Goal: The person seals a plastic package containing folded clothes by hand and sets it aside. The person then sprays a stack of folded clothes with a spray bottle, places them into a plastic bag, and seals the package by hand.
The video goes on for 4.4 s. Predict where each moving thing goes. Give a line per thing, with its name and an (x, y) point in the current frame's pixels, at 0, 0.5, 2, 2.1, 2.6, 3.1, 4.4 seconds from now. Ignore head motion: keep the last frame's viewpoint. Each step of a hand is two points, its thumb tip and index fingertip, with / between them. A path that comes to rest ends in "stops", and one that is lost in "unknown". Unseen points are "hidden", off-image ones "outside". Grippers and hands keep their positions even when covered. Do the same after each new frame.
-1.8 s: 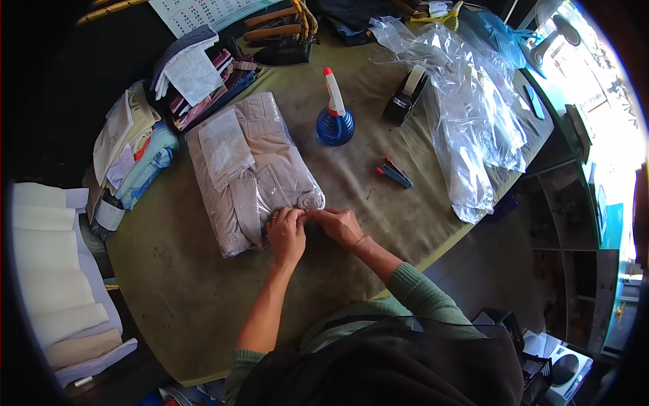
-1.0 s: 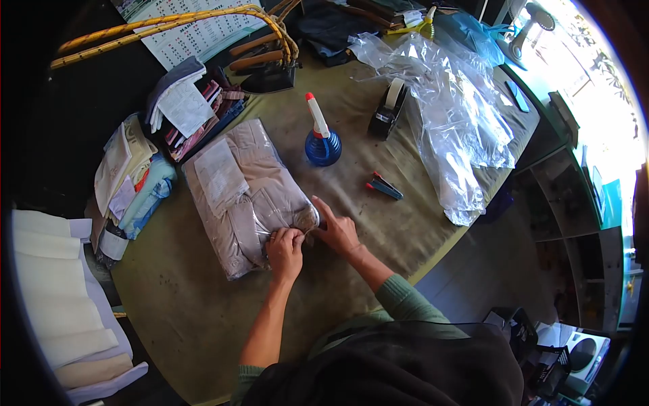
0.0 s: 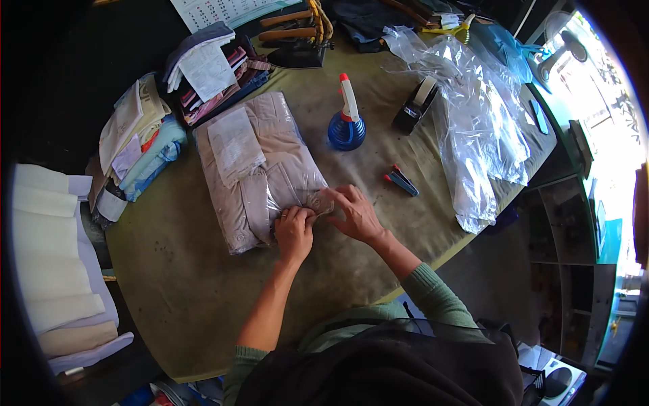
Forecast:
plastic package of folded beige clothes: (260, 172) (255, 171) (260, 174) (260, 174) (259, 174) (256, 172) (249, 233)
left hand: (312, 217)/(310, 217) (311, 218)/(309, 215) (281, 240)/(286, 241) (283, 237)/(287, 238) (286, 229)/(290, 236) (280, 233)/(280, 237) (215, 305)/(205, 311)
right hand: (330, 218)/(323, 190) (314, 214)/(313, 208) (303, 236)/(293, 231) (301, 241)/(291, 237) (316, 231)/(312, 226) (318, 200)/(324, 179) (306, 247)/(318, 219)

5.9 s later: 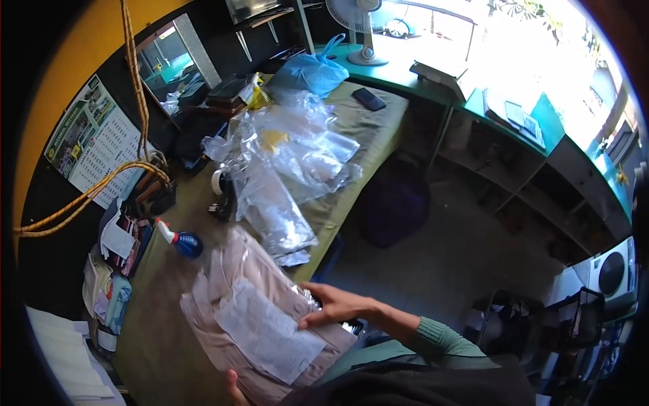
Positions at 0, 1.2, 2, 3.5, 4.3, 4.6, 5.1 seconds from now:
plastic package of folded beige clothes: (262, 323) (313, 52) (301, 72) stops
black bag with yellow pattern: hidden hidden hidden hidden (193, 154) (204, 168) (196, 172)
left hand: (220, 356)/(233, 347) (297, 48)/(292, 52) (291, 69)/(275, 80) (303, 176)/(283, 181) (179, 156)/(177, 165) (184, 152)/(179, 170) (182, 154)/(187, 164)
right hand: (301, 326)/(291, 291) (352, 39)/(348, 37) (333, 58)/(332, 57) (247, 201)/(238, 201) (209, 122)/(210, 119) (213, 121)/(222, 119) (211, 122)/(218, 129)

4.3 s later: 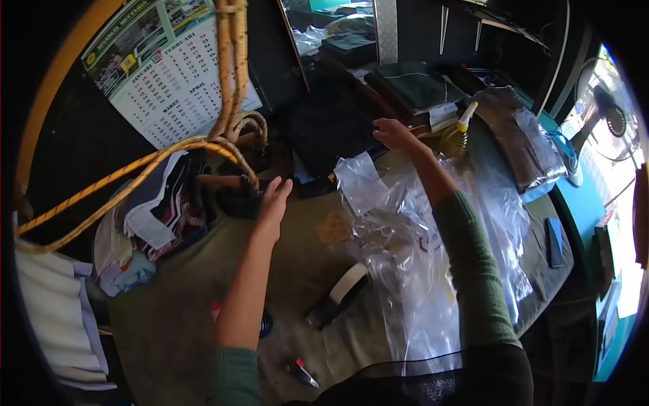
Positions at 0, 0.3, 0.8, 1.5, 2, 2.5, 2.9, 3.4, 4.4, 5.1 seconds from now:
stack of folded black trousers and jeans: (330, 130) (333, 132) (328, 142) (353, 106) outside (149, 376) (194, 350) (197, 350) (166, 368) (192, 345)
white paper receipt: (359, 181) (359, 181) (348, 193) (382, 158) outside outside outside outside (231, 402) outside
black bag with yellow pattern: (319, 186) (322, 187) (310, 195) (288, 214) hidden outside outside stops
left hand: (291, 181)/(281, 181) (302, 143)/(283, 159) (299, 152)/(299, 163) (281, 116)/(305, 125) outside (135, 399)/(134, 381) (177, 381)/(163, 374) (182, 382)/(184, 376) (131, 364)/(132, 371) (182, 388)/(174, 370)
right hand: (369, 133)/(372, 125) (370, 120)/(381, 119) (371, 132)/(372, 138) (417, 46)/(399, 30) unknown

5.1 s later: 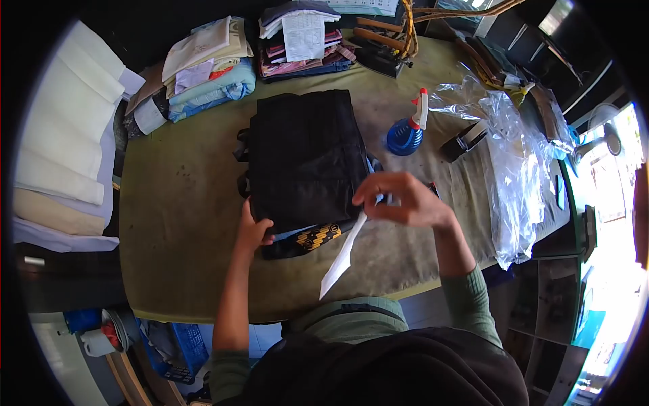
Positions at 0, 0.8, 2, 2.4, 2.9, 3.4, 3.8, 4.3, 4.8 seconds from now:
stack of folded black trousers and jeans: (307, 160) (310, 155) (311, 163) (310, 165) (313, 164) (313, 166) (312, 165) (309, 160) (314, 180)
white paper receipt: (343, 256) (311, 180) (314, 173) (314, 173) (314, 173) (314, 173) (314, 173) (311, 167) (308, 193)
left hand: (268, 222)/(256, 199) (298, 192)/(268, 160) (259, 206)/(263, 210) (261, 206)/(254, 203) (274, 210)/(275, 210) (271, 217)/(254, 218) (269, 216)/(254, 218) (234, 194)/(252, 199) unknown
right hand: (368, 213)/(362, 203) (296, 132)/(302, 128) (375, 174)/(380, 172) (356, 180)/(377, 175) (361, 182)/(373, 181) (359, 169)/(376, 168) (356, 168)/(377, 163) (361, 161)/(347, 165) (367, 201)/(352, 176)

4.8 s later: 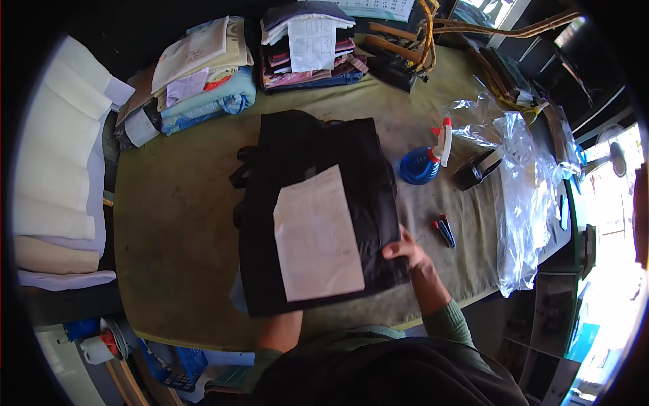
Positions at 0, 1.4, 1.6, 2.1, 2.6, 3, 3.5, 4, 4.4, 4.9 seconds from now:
stack of folded black trousers and jeans: (322, 215) hidden hidden (333, 202) stops
white paper receipt: (317, 236) hidden hidden (340, 221) (338, 220) (339, 193) (341, 145) (342, 149) (341, 154) (338, 186)
blue spray bottle with white and red nozzle: (423, 160) (423, 160) (423, 160) (423, 160) (423, 160) (428, 167) (404, 283) (391, 289) (401, 278) (422, 266)
right hand: (383, 253)/(365, 218) outside outside outside (427, 162)/(447, 133) (437, 142)/(442, 128) (381, 268)/(381, 260) (368, 278)/(373, 269) (384, 259)/(389, 253) (402, 242)/(400, 233)

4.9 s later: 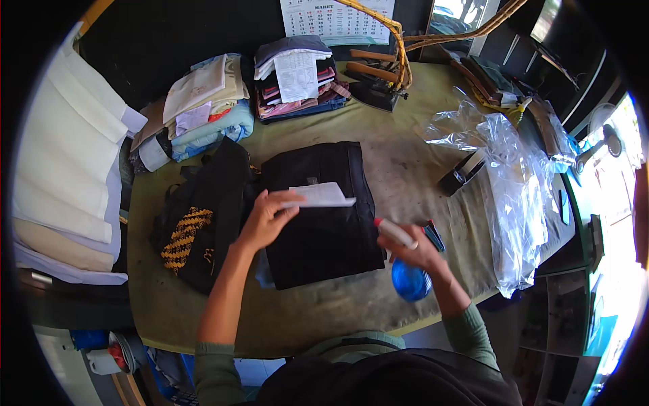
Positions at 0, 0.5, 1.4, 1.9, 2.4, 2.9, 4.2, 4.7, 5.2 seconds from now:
stack of folded black trousers and jeans: (322, 218) (322, 218) (322, 213) (306, 214) (323, 208) (332, 217) (314, 212) (341, 207) (329, 215)
white paper receipt: (318, 196) (321, 226) hidden hidden (312, 215) (319, 234) stops
blue spray bottle with white and red nozzle: (408, 268) (387, 212) (429, 256) (391, 283) (414, 292) (427, 281) (406, 288) (436, 271) (428, 254)
left hand: (295, 211)/(300, 204) (321, 276)/(331, 262) (308, 213)/(307, 202) (261, 212)/(267, 196) (345, 243)/(345, 224) (345, 265)/(370, 243) (297, 203)/(283, 188) (364, 224)/(363, 194) (365, 144)/(346, 150)
right hand: (379, 242)/(380, 235) (351, 184)/(352, 177) (422, 216)/(417, 207) (369, 263)/(365, 253) (390, 269)/(382, 258) (413, 255)/(408, 243) (384, 265)/(380, 257) (430, 238)/(424, 230) (420, 227)/(414, 222)

